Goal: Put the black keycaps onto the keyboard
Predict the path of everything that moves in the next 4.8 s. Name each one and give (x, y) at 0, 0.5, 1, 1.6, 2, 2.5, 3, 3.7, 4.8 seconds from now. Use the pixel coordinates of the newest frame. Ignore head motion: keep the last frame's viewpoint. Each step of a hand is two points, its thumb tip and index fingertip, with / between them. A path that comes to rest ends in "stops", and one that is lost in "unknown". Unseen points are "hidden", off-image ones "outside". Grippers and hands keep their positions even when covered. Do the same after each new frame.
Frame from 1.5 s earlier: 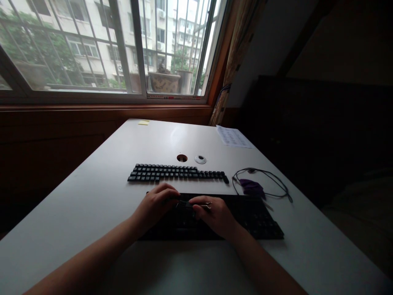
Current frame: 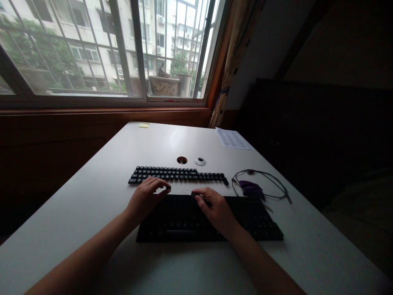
black keycap: (168, 189) (166, 189) (165, 190) (164, 190) (167, 193) hidden hidden hidden (162, 182)
left hand: (168, 191)/(169, 188) (166, 190)/(166, 189) (166, 190)/(166, 190) (164, 189)/(165, 189) (165, 199)/(167, 192) (167, 197)/(166, 185) (166, 196)/(167, 184) (164, 195)/(167, 183) (155, 188)/(158, 182)

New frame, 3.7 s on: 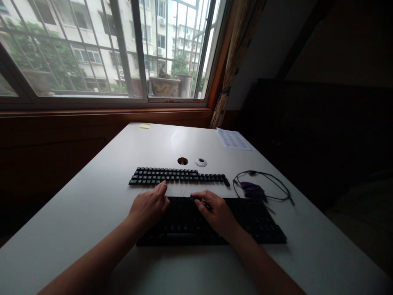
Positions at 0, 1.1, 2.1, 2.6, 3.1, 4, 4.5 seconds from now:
wire keycap puller: (193, 197) (193, 197) (193, 197) (193, 197) (193, 197) (180, 185) (177, 184)
left hand: (164, 197)/(168, 185) (156, 190)/(159, 184) (156, 191)/(164, 180) (156, 192)/(164, 180) (159, 193)/(166, 183) stops
right hand: (198, 202)/(192, 197) (198, 203)/(192, 198) (198, 203)/(192, 198) (198, 203)/(192, 198) (198, 203)/(192, 198) (181, 186)/(178, 183) (179, 188)/(176, 183)

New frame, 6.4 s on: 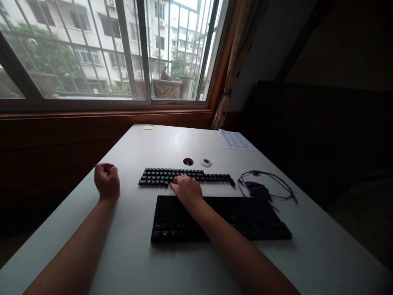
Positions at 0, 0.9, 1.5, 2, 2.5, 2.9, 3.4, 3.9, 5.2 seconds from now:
wire keycap puller: hidden hidden hidden (177, 186) (176, 189) (176, 189) (175, 188) (174, 190) (186, 176)
left hand: (115, 168)/(113, 166) (117, 167)/(116, 166) (119, 167)/(116, 166) (119, 167)/(117, 166) (119, 167)/(116, 166) (119, 167)/(117, 165) (119, 167)/(117, 166) (119, 167)/(117, 166) (123, 167)/(122, 165)
right hand: (172, 184)/(176, 183) (171, 186)/(173, 184) (174, 187)/(172, 185) (177, 185)/(173, 184) (175, 188)/(171, 185) (175, 188)/(171, 183) (172, 187)/(168, 181) (170, 188)/(167, 182) (183, 170)/(175, 173)

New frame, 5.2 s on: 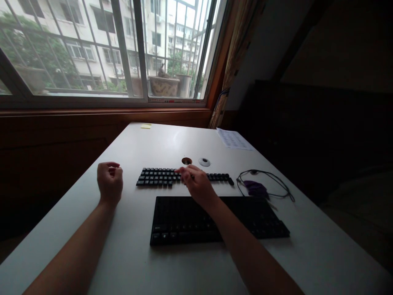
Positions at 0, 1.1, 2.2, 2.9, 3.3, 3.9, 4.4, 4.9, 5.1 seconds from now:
wire keycap puller: (186, 177) (218, 207) (215, 208) (205, 208) (204, 209) (203, 205) (202, 206) (210, 199) (213, 193)
black keycap: hidden hidden (212, 221) (189, 206) (187, 207) (187, 202) (185, 205) (175, 191) (175, 193)
left hand: (120, 168)/(118, 166) (176, 220)/(181, 223) (177, 220)/(183, 223) (187, 212)/(189, 205) (187, 214)/(187, 208) (185, 207)/(186, 201) (184, 211)/(186, 205) (175, 194)/(173, 189) (176, 196)/(174, 190)
right hand: (182, 170)/(174, 173) (211, 197)/(216, 214) (211, 194)/(212, 212) (208, 202)/(202, 210) (210, 202)/(203, 210) (209, 203)/(201, 205) (209, 202)/(198, 202) (217, 193)/(209, 196) (218, 192)/(214, 192)

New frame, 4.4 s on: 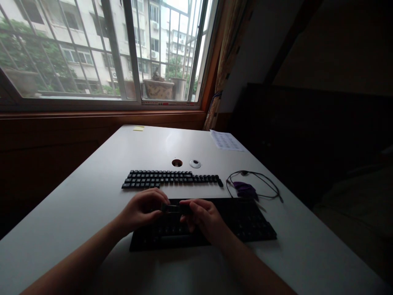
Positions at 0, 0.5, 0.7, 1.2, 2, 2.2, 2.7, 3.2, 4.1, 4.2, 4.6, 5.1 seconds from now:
wire keycap puller: (184, 208) (193, 200) (197, 195) (199, 198) (191, 221) (191, 221) (196, 210) (176, 192) (172, 194) stops
black keycap: (165, 207) (156, 193) (156, 194) (160, 201) (173, 212) (173, 212) (183, 204) (168, 192) (163, 189) (163, 188) stops
left hand: (163, 213)/(166, 207) (156, 196)/(155, 191) (158, 198)/(156, 192) (162, 207)/(163, 199) (171, 217)/(170, 210) (170, 217)/(170, 210) (145, 185)/(147, 189) (137, 181)/(139, 186) (141, 182)/(141, 190) stops
right hand: (191, 203)/(180, 204) (199, 195)/(192, 198) (201, 193)/(197, 194) (203, 192)/(199, 202) (178, 217)/(176, 210) (178, 217)/(176, 210) (185, 206)/(184, 202) (171, 194)/(171, 191) (171, 193)/(164, 189) (172, 193)/(164, 187) stops

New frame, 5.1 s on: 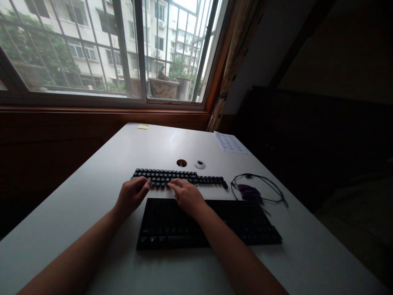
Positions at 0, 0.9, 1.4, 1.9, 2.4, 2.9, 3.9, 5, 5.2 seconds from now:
wire keycap puller: (177, 195) (211, 200) (210, 210) (208, 212) (208, 211) (210, 212) (211, 207) (201, 212) (201, 211)
black keycap: hidden hidden hidden hidden (201, 227) (201, 226) (201, 219) (183, 215) (182, 214)
left hand: (150, 182)/(149, 191) (160, 199)/(161, 202) (162, 202)/(160, 206) (163, 202)/(159, 207) (163, 203)/(157, 208) (163, 203)/(157, 209) (163, 203)/(160, 207) (177, 219)/(180, 214) (178, 217)/(181, 211)
right hand: (178, 193)/(167, 184) (209, 186)/(210, 208) (200, 205)/(212, 217) (198, 206)/(212, 220) (203, 195)/(206, 214) (204, 199)/(208, 216) (208, 192)/(208, 209) (202, 198)/(194, 211) (202, 198)/(194, 210)

